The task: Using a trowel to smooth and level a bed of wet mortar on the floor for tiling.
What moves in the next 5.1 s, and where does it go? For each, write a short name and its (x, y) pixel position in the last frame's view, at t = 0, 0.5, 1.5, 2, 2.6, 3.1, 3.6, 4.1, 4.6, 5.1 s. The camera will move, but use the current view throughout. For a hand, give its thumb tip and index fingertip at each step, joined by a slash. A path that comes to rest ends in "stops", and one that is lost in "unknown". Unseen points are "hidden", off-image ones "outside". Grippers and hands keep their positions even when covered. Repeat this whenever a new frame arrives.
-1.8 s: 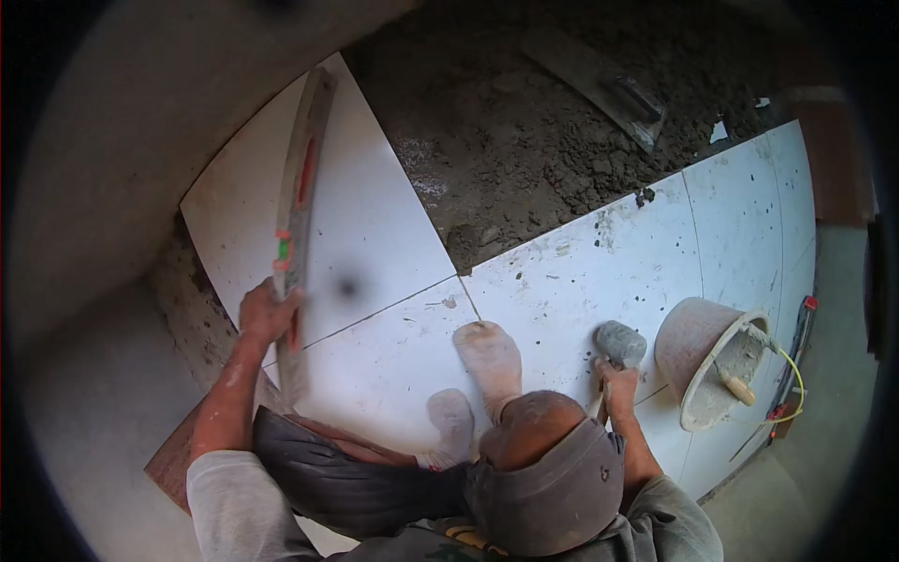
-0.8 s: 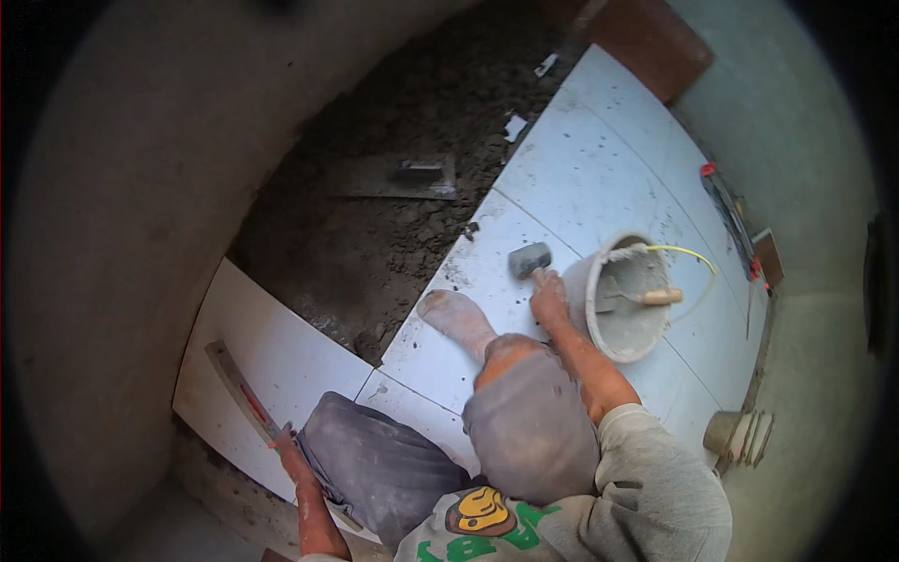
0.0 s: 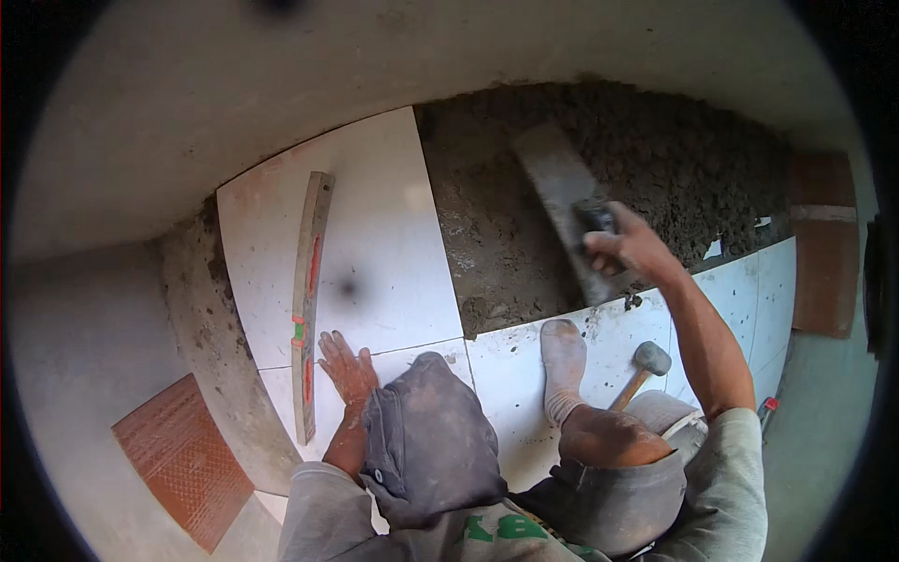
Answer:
rectangular steel trowel: (573, 214) (474, 169) (466, 170) (507, 352) (512, 260) (583, 224) (525, 174) (636, 160) (654, 176) (658, 147)
left hand: (364, 349)/(333, 332) (371, 348)/(341, 331) (373, 350)/(341, 333) (373, 347)/(343, 330) (374, 346)/(341, 329) (366, 343)/(334, 327) (358, 317)/(331, 308) (266, 367)/(250, 355) (358, 345)/(341, 329) (454, 307)/(442, 300)
right hand: (586, 232)/(590, 220) (451, 151)/(474, 166) (433, 163)/(467, 166) (479, 377)/(508, 377) (498, 269)/(520, 274) (584, 228)/(611, 223) (536, 154)/(549, 162) (647, 155)/(654, 161) (670, 160)/(686, 170) (638, 152)/(650, 158)

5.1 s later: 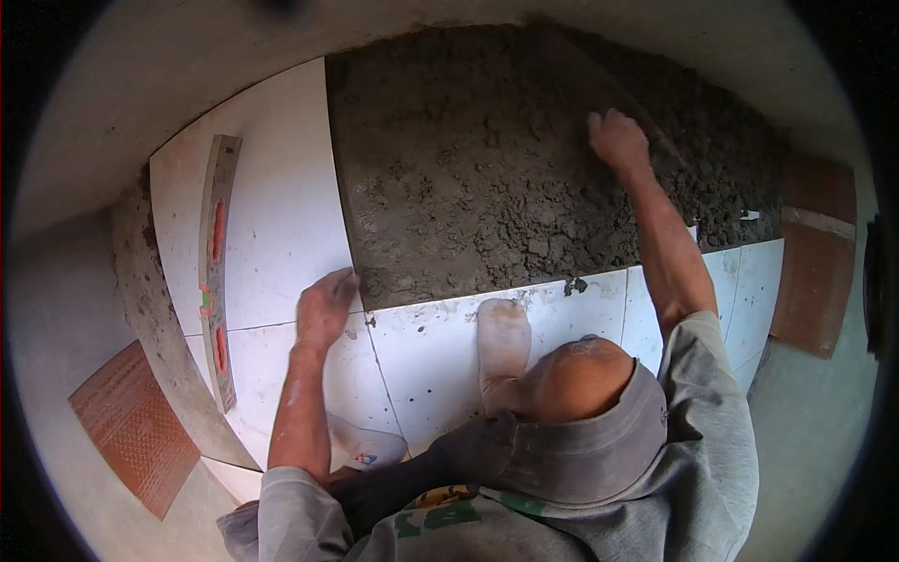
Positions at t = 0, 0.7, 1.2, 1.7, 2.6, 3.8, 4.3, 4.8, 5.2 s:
rectangular steel trowel: (622, 110) (521, 217) (504, 207) (491, 232) (488, 256) (454, 228) (469, 258) (577, 250) (678, 243)
left hand: (353, 281)/(346, 272) (328, 252)/(324, 244) (401, 307)/(385, 326) (436, 339)/(416, 350) (445, 350)/(428, 356) (442, 341)/(435, 340) (367, 305)/(367, 300) (337, 249)/(336, 248) (338, 257)/(337, 255)
right hand: (595, 112)/(611, 121) (518, 249)/(538, 244) (507, 237)/(526, 225) (493, 261)/(511, 248) (495, 280)/(518, 267) (454, 250)/(473, 235) (475, 276)/(497, 260) (585, 265)/(599, 261) (685, 257)/(699, 255)

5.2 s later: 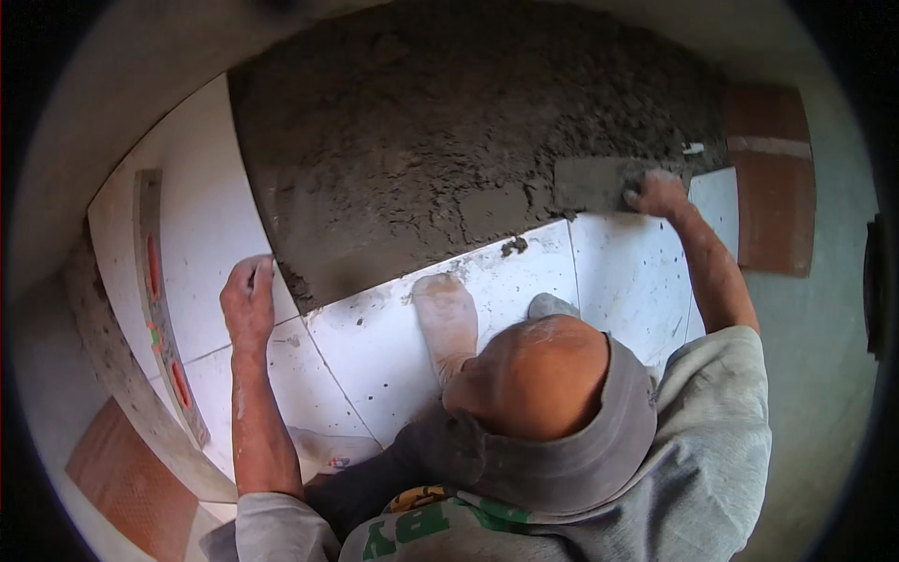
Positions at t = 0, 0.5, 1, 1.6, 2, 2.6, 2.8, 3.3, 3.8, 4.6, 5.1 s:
rubber mallet with wooden handle: (552, 312) (552, 312) (552, 312) (552, 312) (552, 312) (552, 312) (585, 326) hidden hidden hidden hidden
rectangular steel trowel: (621, 184) (585, 204) (545, 175) (556, 173) (556, 173) (556, 173) (556, 173) (549, 172) (404, 170) (553, 97) (514, 77)
plastic bucket with yellow handle: hidden hidden (584, 385) (612, 416) (665, 396) (714, 320) stops
left hand: (263, 263)/(264, 262) (313, 251)/(310, 253) (312, 227)/(310, 229) (409, 306)/(418, 273) (411, 312)/(421, 278) (423, 296)/(431, 265) (419, 293)/(411, 259) (412, 301)/(392, 268) stops
right hand: (631, 197)/(646, 193) (590, 217)/(602, 219) (577, 186)/(589, 162) (662, 439)/(658, 436) (754, 389)/(746, 417) (555, 327)/(567, 293) (559, 342)/(557, 318) (595, 178)/(607, 140) (413, 148)/(438, 158) (562, 81)/(567, 101) (517, 49)/(532, 72)

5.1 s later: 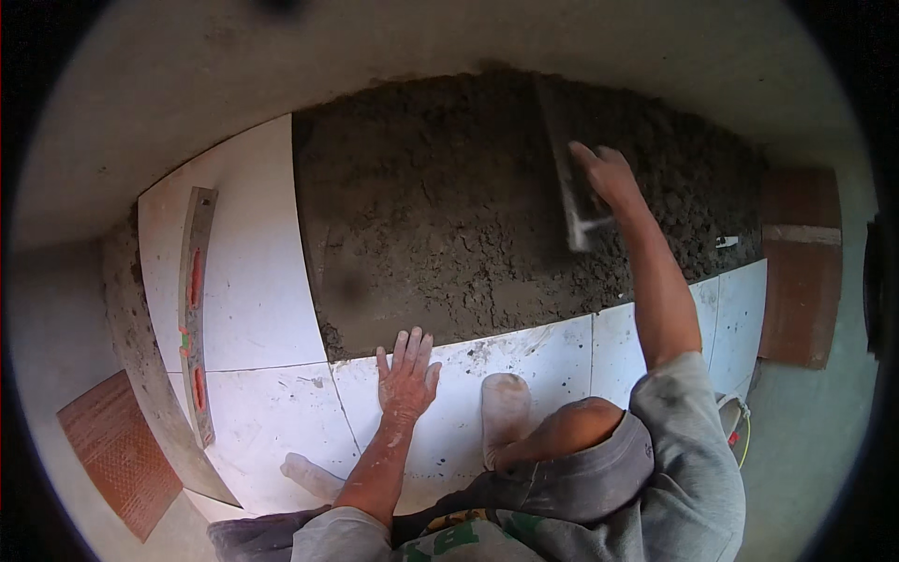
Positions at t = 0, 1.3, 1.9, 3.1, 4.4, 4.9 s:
rectangular steel trowel: (570, 167) (392, 169) (381, 173) (374, 171) (375, 245) (376, 319)
left hand: (436, 367)/(427, 339) (453, 364)/(446, 336) (457, 364)/(451, 337) (457, 363)/(450, 334) (418, 403)/(419, 374) (370, 411)/(356, 379)
right hand: (576, 141)/(588, 163) (380, 148)/(411, 166) (369, 164)/(378, 167) (352, 156)/(361, 155) (347, 213)/(371, 221) (371, 334)/(394, 332)

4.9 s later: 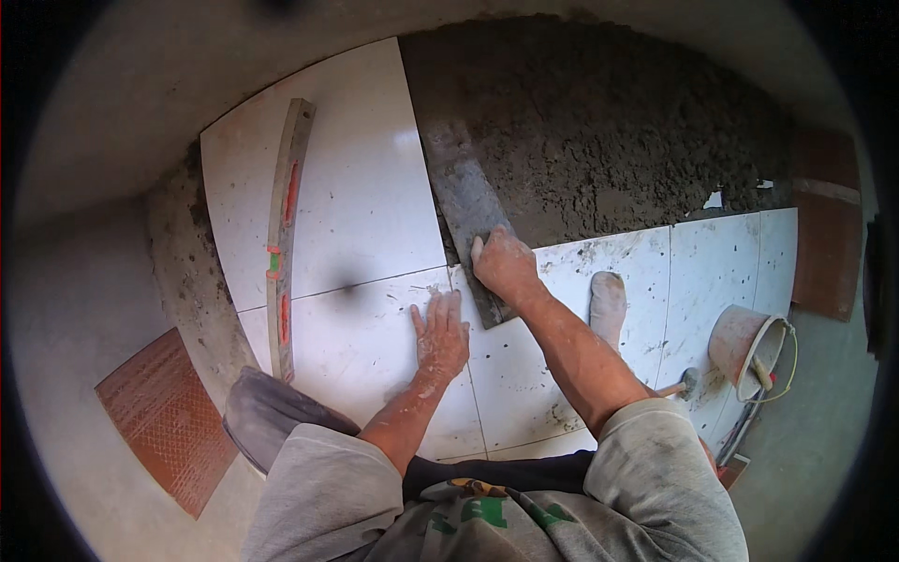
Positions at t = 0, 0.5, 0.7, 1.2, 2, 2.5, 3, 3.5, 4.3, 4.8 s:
rectangular steel trowel: (473, 232) (505, 293) (561, 260) (515, 229) (516, 217) (515, 225) (515, 226) (512, 179) (499, 116) (522, 84)
left hand: (466, 328)/(454, 295) (447, 305)/(405, 296) (446, 296)/(403, 300) (443, 302)/(402, 306) (439, 282)/(403, 302) (439, 282)/(403, 302) (438, 281)/(403, 301) (437, 283)/(402, 303) (436, 284)/(400, 303) (425, 289)/(389, 307)
right hand: (479, 241)/(497, 241) (508, 294)/(525, 291) (559, 271)/(575, 253) (535, 244)/(540, 226) (533, 234)/(539, 218) (528, 244)/(535, 229) (529, 245)/(537, 231) (522, 186)/(529, 170) (501, 93)/(510, 113) (524, 63)/(533, 88)

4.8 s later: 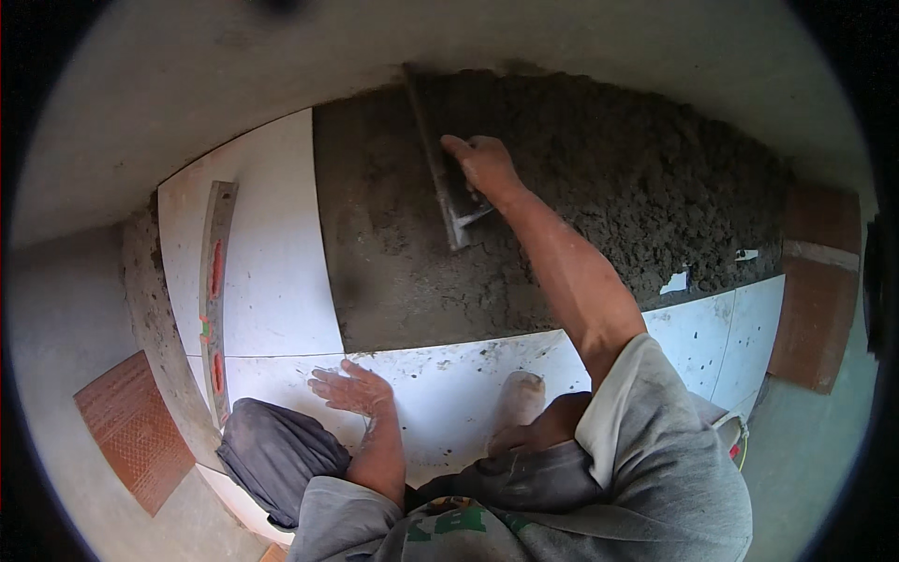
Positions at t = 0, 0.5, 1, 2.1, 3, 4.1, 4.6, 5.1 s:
rectangular steel trowel: (442, 162) (623, 167) (609, 209) (547, 249) (728, 192) (585, 239) (488, 256) (470, 275)
right hand: (444, 138)/(459, 163) (633, 150)/(629, 161) (620, 190)/(620, 208) (557, 231)/(565, 235) (733, 176)/(738, 194) (582, 233)/(593, 248) (486, 252)/(514, 253) (468, 284)/(486, 269)

